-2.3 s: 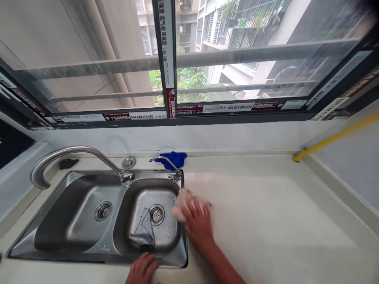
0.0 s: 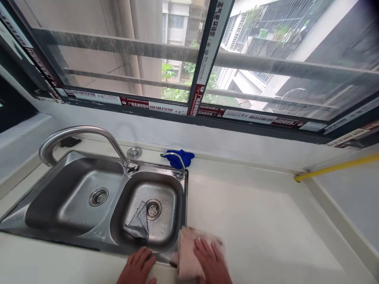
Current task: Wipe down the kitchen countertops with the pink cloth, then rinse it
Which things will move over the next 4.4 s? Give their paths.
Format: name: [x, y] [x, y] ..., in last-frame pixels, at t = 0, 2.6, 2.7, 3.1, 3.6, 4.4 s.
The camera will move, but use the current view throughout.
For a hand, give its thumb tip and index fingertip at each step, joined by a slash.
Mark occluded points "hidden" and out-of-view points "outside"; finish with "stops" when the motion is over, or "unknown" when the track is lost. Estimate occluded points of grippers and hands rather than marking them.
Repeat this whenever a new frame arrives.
pink cloth: [197, 252] [310, 196] [328, 221] outside [199, 251] outside
right hand: [199, 258]/[193, 238] [311, 199]/[313, 197] [327, 226]/[332, 223] outside [194, 278]/[193, 255] outside

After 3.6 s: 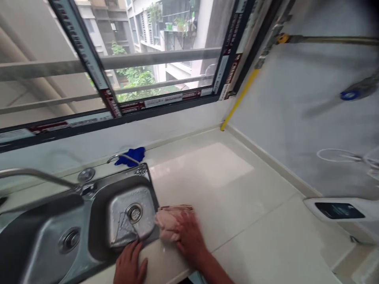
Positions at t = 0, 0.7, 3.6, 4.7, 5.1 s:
pink cloth: [174, 222] [149, 272] outside outside [187, 256]
left hand: [141, 260]/[142, 247] outside outside outside outside
right hand: [176, 242]/[171, 228] outside [177, 262]/[179, 243] outside [201, 275]/[195, 257]

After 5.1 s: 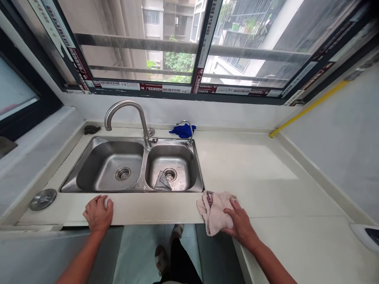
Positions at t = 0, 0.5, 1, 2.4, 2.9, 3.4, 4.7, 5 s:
pink cloth: [216, 211] [149, 211] [218, 212] outside [240, 225] outside outside outside
left hand: [109, 200]/[107, 197] [111, 198]/[107, 197] [111, 199]/[107, 197] [117, 195]/[108, 192] unknown
right hand: [225, 226]/[223, 213] [149, 232]/[150, 207] [226, 220]/[221, 219] outside [235, 236]/[238, 221] outside outside outside

